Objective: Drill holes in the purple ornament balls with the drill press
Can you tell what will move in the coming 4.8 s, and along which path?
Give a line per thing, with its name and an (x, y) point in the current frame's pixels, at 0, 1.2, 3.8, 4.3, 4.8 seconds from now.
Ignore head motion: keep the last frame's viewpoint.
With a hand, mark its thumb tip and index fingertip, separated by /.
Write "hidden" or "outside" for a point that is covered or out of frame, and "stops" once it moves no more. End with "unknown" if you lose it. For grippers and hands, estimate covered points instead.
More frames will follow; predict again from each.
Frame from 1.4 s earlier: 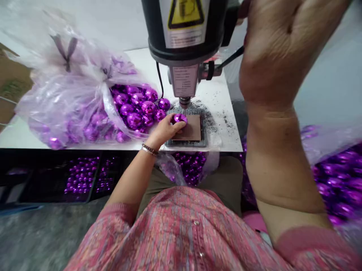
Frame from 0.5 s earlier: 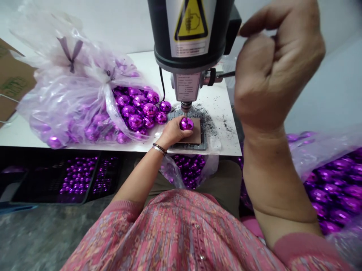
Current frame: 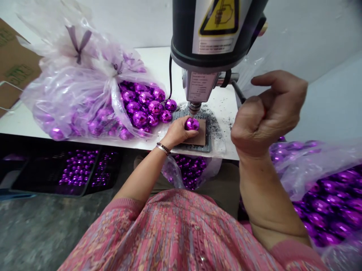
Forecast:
drill press lever with red knob: (244, 102) (272, 56) (276, 17) stops
purple ornament ball: (192, 125) (190, 130) (151, 186) (180, 178) (177, 163)
left hand: (194, 132)/(193, 124) (194, 138)/(191, 123) (152, 192)/(158, 178) (183, 183)/(185, 173) unknown
right hand: (255, 99)/(249, 81) outside (194, 184)/(198, 180) (176, 183)/(178, 174) (193, 173)/(191, 166)

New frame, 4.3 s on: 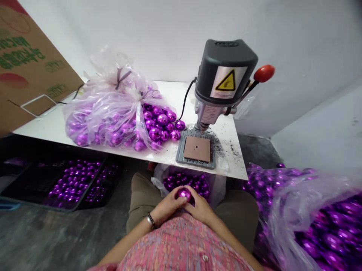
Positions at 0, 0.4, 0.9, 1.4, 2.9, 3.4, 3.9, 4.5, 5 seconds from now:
drill press lever with red knob: (256, 81) (256, 81) (256, 81) (256, 81) (256, 81) (256, 81) (253, 101) (250, 123) (244, 130)
purple ornament ball: (184, 196) (183, 178) (183, 155) (191, 142) (197, 144) stops
right hand: (180, 201)/(181, 192) (198, 189)/(196, 184) (189, 188)/(186, 189) (193, 186)/(190, 187) (196, 142)/(199, 138) (307, 64)/(263, 90) unknown

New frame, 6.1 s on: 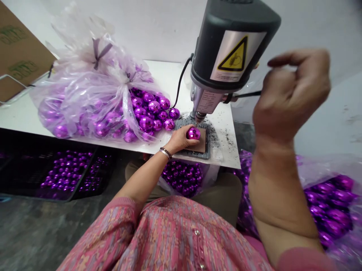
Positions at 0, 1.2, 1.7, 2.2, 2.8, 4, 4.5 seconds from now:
drill press lever with red knob: (259, 93) (268, 75) (261, 79) (260, 78) (252, 83) (249, 114) (243, 119)
purple ornament ball: (193, 135) (175, 125) (181, 134) (183, 133) (188, 132) (193, 133) (193, 133)
left hand: (197, 142)/(196, 128) (179, 130)/(175, 118) (184, 139)/(180, 128) (187, 138)/(181, 127) (190, 138)/(189, 126) (194, 140)/(195, 131) (195, 139)/(194, 130)
right hand: (275, 77)/(262, 68) (288, 35)/(267, 57) (286, 38)/(268, 49) (287, 35)/(279, 58) (278, 27)/(284, 48) (249, 111)/(241, 92) (244, 121)/(236, 105)

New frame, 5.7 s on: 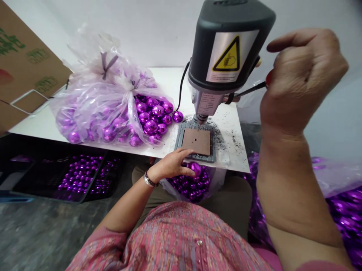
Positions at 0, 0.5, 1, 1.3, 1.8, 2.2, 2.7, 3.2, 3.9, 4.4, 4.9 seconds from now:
drill press lever with red knob: (265, 84) (265, 87) (263, 88) (264, 87) (261, 90) (260, 91) (254, 100) (251, 115) (240, 120) (263, 91) (262, 93)
purple ornament ball: (178, 117) (180, 117) (103, 87) (186, 135) (191, 134) (196, 137) (196, 137) (196, 136) (197, 137) (195, 142) hidden
left hand: (193, 173)/(195, 154) (175, 119)/(180, 114) (110, 86)/(111, 84) (191, 137)/(189, 132) (195, 138)/(193, 129) (198, 143)/(197, 129) (199, 144)/(197, 129) (199, 144)/(198, 131) (200, 144)/(198, 131) (198, 150)/(197, 134) (192, 172)/(193, 155)
right hand: (290, 52)/(260, 46) (287, 60)/(259, 48) (288, 64)/(260, 54) (287, 58)/(255, 57) (288, 59)/(252, 62) (288, 61)/(251, 62) (274, 88)/(251, 71) (249, 115)/(240, 99) (241, 128)/(230, 116) (289, 61)/(257, 60) (282, 70)/(251, 66)

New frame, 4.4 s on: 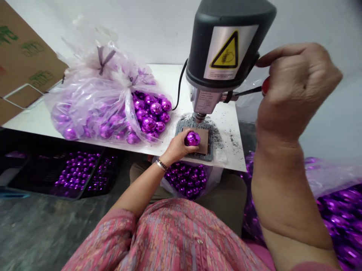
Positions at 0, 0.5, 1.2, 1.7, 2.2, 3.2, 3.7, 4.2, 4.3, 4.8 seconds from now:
drill press lever with red knob: (261, 89) (260, 91) (254, 94) (257, 91) (257, 92) (257, 94) (246, 109) (244, 117) (243, 118) (236, 121)
purple ornament ball: hidden hidden (155, 122) (170, 126) (186, 133) (195, 134) stops
left hand: (196, 148)/(195, 132) (189, 170)/(190, 153) (163, 125)/(153, 111) (169, 118)/(170, 122) (192, 134)/(190, 130) (197, 141)/(196, 131) stops
right hand: (288, 59)/(256, 56) (281, 68)/(250, 63) (269, 73)/(247, 75) (275, 70)/(249, 72) (280, 69)/(250, 74) (276, 70)/(248, 78) (256, 108)/(241, 92) (244, 119)/(235, 103) (245, 122)/(235, 105) (241, 130)/(227, 116)

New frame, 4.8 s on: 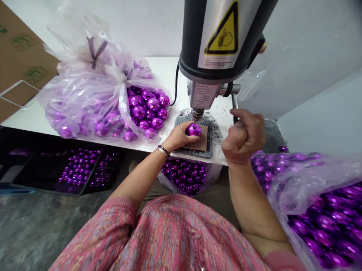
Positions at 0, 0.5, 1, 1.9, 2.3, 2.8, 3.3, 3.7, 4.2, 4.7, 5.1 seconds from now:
drill press lever with red knob: (236, 117) (268, 74) (264, 80) (258, 83) (257, 84) (256, 87) (255, 93) (244, 108) (239, 111) (264, 78) (265, 80)
purple ornament ball: (194, 131) (190, 147) hidden hidden hidden hidden hidden hidden hidden hidden hidden
purple ornament ball: (157, 123) (157, 123) (157, 122) (188, 128) (192, 129) (194, 130) (194, 131) (194, 131) (194, 131) (192, 133) (194, 168)
left hand: (196, 137)/(195, 126) (192, 160)/(194, 141) (158, 126)/(161, 119) (192, 130)/(188, 124) (194, 135)/(190, 123) (197, 137)/(196, 125) (199, 138)/(195, 124) (199, 138)/(195, 124) (199, 138)/(195, 125) (199, 141)/(194, 127) (175, 125)/(174, 116)
right hand: (241, 126)/(226, 112) (291, 27)/(251, 45) (285, 40)/(247, 49) (296, 39)/(247, 57) (293, 43)/(241, 74) (286, 55)/(246, 68) (274, 74)/(244, 74) (249, 112)/(232, 96) (245, 119)/(229, 106) (293, 45)/(251, 48) (290, 46)/(249, 49)

